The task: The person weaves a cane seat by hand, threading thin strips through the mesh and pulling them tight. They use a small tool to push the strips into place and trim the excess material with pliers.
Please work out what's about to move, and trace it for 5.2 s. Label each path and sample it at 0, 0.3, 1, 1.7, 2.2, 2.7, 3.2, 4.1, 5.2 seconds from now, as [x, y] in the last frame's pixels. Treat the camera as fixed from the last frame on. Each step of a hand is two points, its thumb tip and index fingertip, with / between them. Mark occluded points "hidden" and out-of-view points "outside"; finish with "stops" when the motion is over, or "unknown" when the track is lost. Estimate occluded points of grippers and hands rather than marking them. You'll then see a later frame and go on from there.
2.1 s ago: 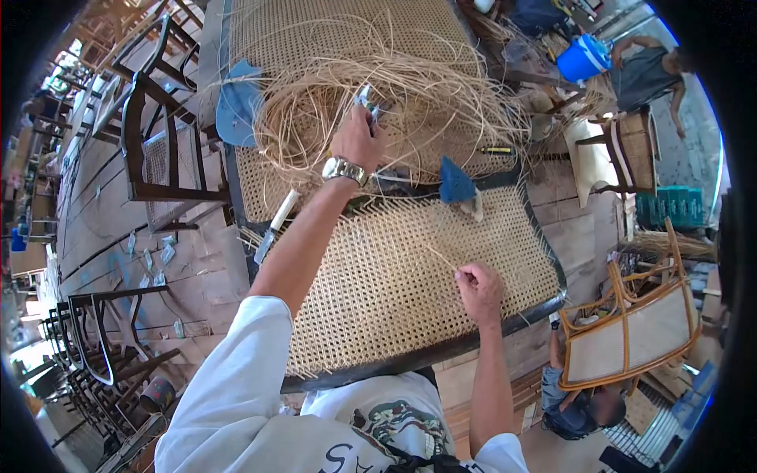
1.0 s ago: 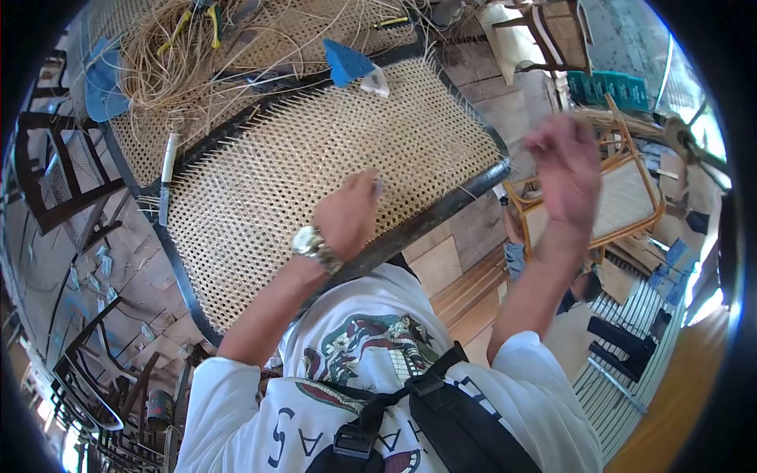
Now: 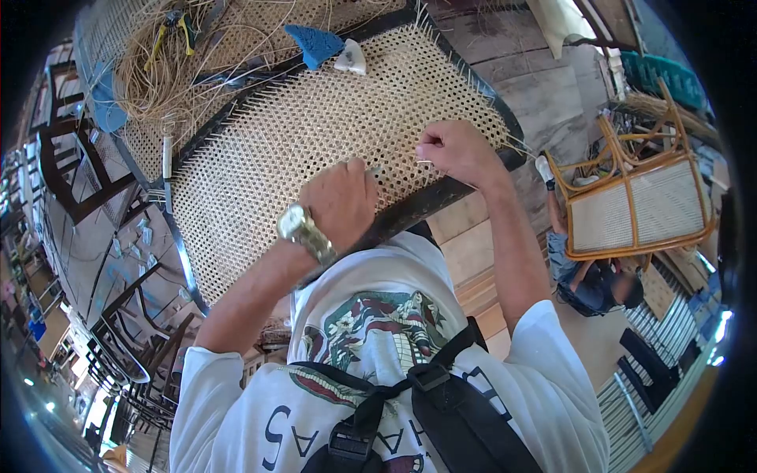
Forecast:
small metal tweezers: [371, 174] [388, 161] [394, 159] [384, 157] [376, 155] [381, 155] [386, 155] [351, 133] [376, 156]
thin cane strip: [428, 162] [418, 161] [406, 158] [377, 134] [439, 191] [433, 188] [422, 193] [427, 194] [419, 195]
left hand: [369, 180]/[359, 168] [384, 162]/[374, 163] [391, 159]/[379, 161] [395, 154]/[358, 148] [376, 152]/[364, 155] [379, 154]/[369, 164] [381, 156]/[365, 159] [361, 136]/[336, 148] [381, 148]/[365, 168]
right hand: [423, 151]/[430, 153] [427, 151]/[430, 150] [417, 156]/[425, 153] [389, 136]/[384, 143] [413, 149]/[423, 147] [417, 149]/[423, 145] [404, 159]/[409, 151] [388, 141]/[395, 143] [401, 152]/[403, 154]

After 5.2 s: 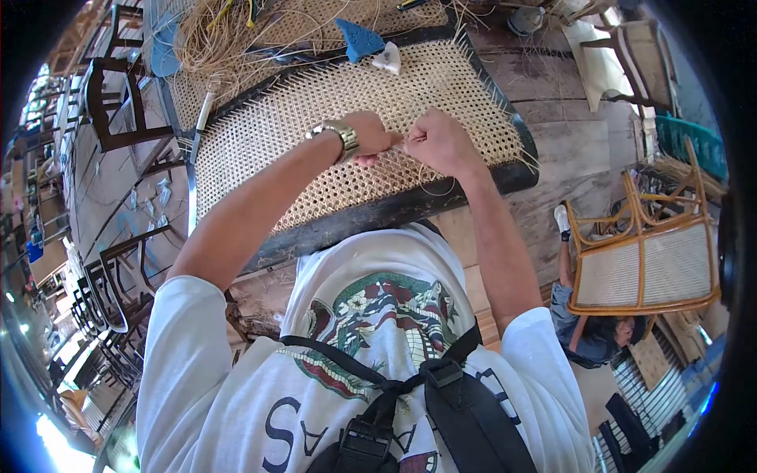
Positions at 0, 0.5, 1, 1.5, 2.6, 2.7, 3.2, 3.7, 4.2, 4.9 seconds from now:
small metal tweezers: [393, 144] [298, 66] [361, 126] hidden [280, 75] [314, 87] [372, 124] [368, 117] stops
thin cane strip: [426, 189] [439, 179] [421, 186] [426, 183] [440, 156] [446, 160] [450, 157] [450, 172] [435, 167] [460, 166]
left hand: [399, 138]/[380, 154] [304, 66]/[274, 85] [357, 122]/[349, 125] [373, 137]/[360, 134] [291, 85]/[263, 92] [333, 100]/[306, 98] [374, 134]/[361, 129] [375, 133]/[352, 130] stops
right hand: [416, 145]/[418, 148] [410, 123]/[410, 112] [391, 120]/[393, 123] [410, 133]/[416, 136] [441, 167]/[448, 147] [451, 166]/[456, 154] [466, 150]/[468, 155] [468, 191]/[474, 185] [452, 173]/[452, 182] [488, 151]/[492, 156]

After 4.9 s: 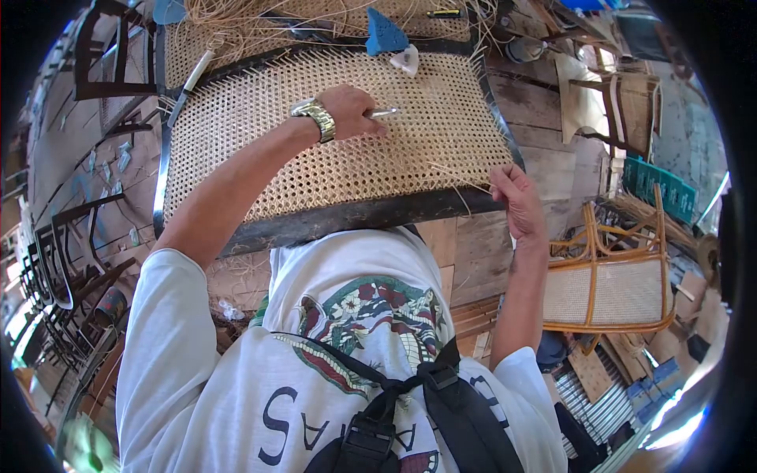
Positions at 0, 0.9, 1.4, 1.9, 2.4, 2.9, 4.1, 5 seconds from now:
small metal tweezers: [380, 114] [356, 82] [391, 108] [392, 112] [325, 62] [244, 88] [249, 153] [333, 140]
thin cane strip: [462, 181] [427, 173] [438, 164] [442, 164] [469, 203] [460, 206] [353, 117] [410, 142]
left hand: [387, 136]/[356, 123] [354, 98]/[347, 87] [396, 138]/[369, 133] [394, 133]/[367, 126] [327, 93]/[299, 78] [259, 104]/[230, 106] [249, 153]/[244, 159] [404, 195]/[405, 182]
right hand: [492, 172]/[493, 177] [435, 166]/[442, 162] [440, 163]/[441, 163] [437, 167]/[438, 163] [495, 205]/[497, 201] [479, 230]/[472, 236] [368, 133]/[378, 123] [422, 124]/[420, 117]

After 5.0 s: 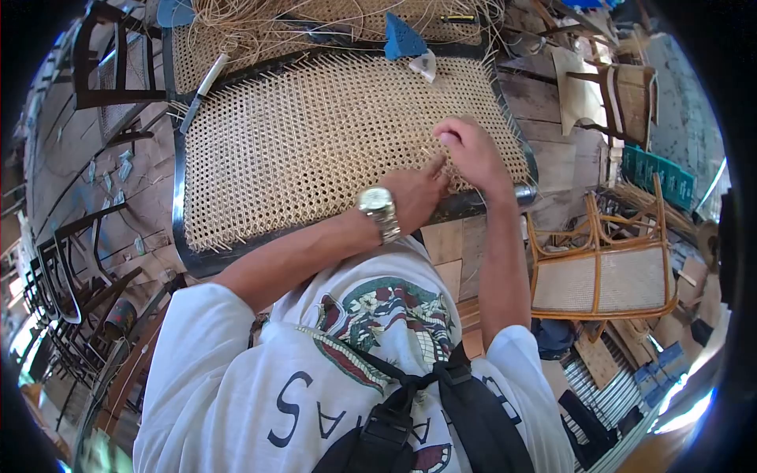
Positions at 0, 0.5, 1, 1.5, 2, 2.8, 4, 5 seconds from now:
small metal tweezers: [363, 146] [406, 142] hidden hidden hidden [370, 102] hidden [373, 97]
thin cane strip: [438, 148] [432, 133] [420, 136] [404, 122] [421, 139] [414, 139] [408, 134] [397, 109]
left hand: [433, 198]/[433, 185] [403, 136]/[386, 137] [398, 142]/[392, 143] [397, 108]/[362, 107] [394, 127]/[380, 127] [376, 113]/[345, 114] [388, 135]/[373, 135] [375, 93]/[349, 99]
right hand: [449, 130]/[446, 124] [442, 135]/[443, 127] [433, 136]/[432, 129] [409, 117]/[402, 124] [431, 129]/[437, 133] [421, 142]/[423, 139] [413, 130]/[421, 133] [401, 110]/[403, 115]

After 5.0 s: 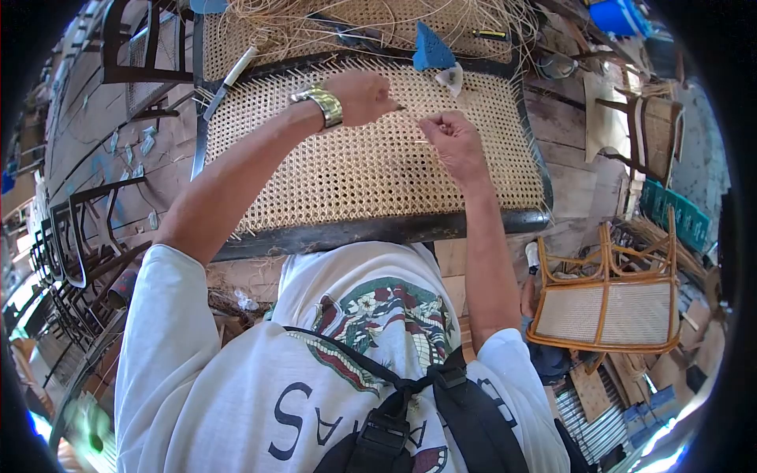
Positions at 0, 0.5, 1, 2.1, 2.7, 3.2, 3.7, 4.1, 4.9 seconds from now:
small metal tweezers: [395, 108] hidden hidden [362, 85] [409, 122] [370, 94] [367, 91] [322, 56] [397, 154]
thin cane strip: [419, 122] [423, 140] [419, 144] [430, 154] [440, 156] [441, 162] [493, 223] [499, 231] [499, 224]
left hand: [398, 104]/[372, 106] [400, 127]/[391, 125] [401, 123]/[372, 125] [369, 99]/[345, 98] [405, 134]/[388, 124] [373, 103]/[351, 106] [366, 102]/[345, 94] [319, 69]/[301, 61] [395, 153]/[378, 160]
right hand: [422, 124]/[423, 128] [430, 137]/[435, 141] [417, 147]/[424, 139] [443, 159]/[456, 166] [438, 159]/[445, 159] [440, 162]/[446, 161] [511, 231]/[498, 230] [518, 249]/[505, 256] [558, 244]/[555, 244]

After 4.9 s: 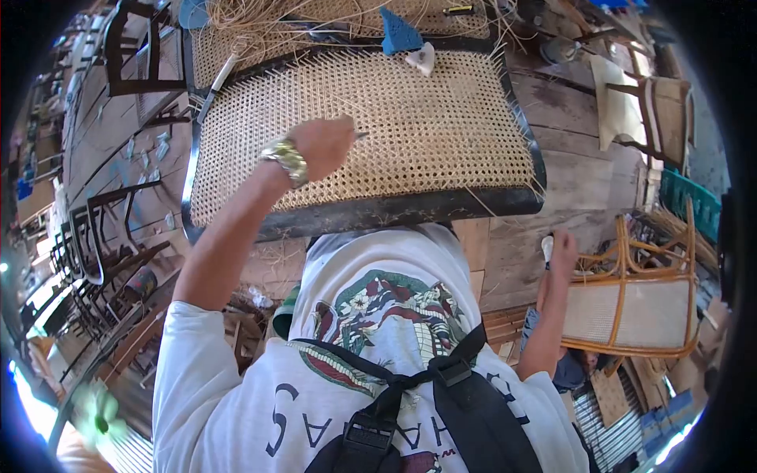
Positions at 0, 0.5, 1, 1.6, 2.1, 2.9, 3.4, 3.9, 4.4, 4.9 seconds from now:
small metal tweezers: [358, 135] [401, 142] [391, 146] [374, 113] [385, 136] [400, 151] [439, 158] [419, 135] stops
left hand: [355, 134]/[342, 143] [387, 138]/[386, 138] [390, 142]/[383, 141] [376, 122]/[375, 106] [387, 141]/[374, 137] [402, 115]/[409, 117] [367, 168]/[349, 155] [266, 163]/[261, 167] stops
right hand: [561, 229]/[559, 230] [522, 221]/[519, 210] [485, 226]/[487, 213] [490, 218]/[488, 224] [489, 210]/[490, 219] [511, 226]/[520, 207] [446, 169]/[444, 161] [424, 138]/[419, 125] [424, 142]/[418, 134] [419, 141]/[412, 132]

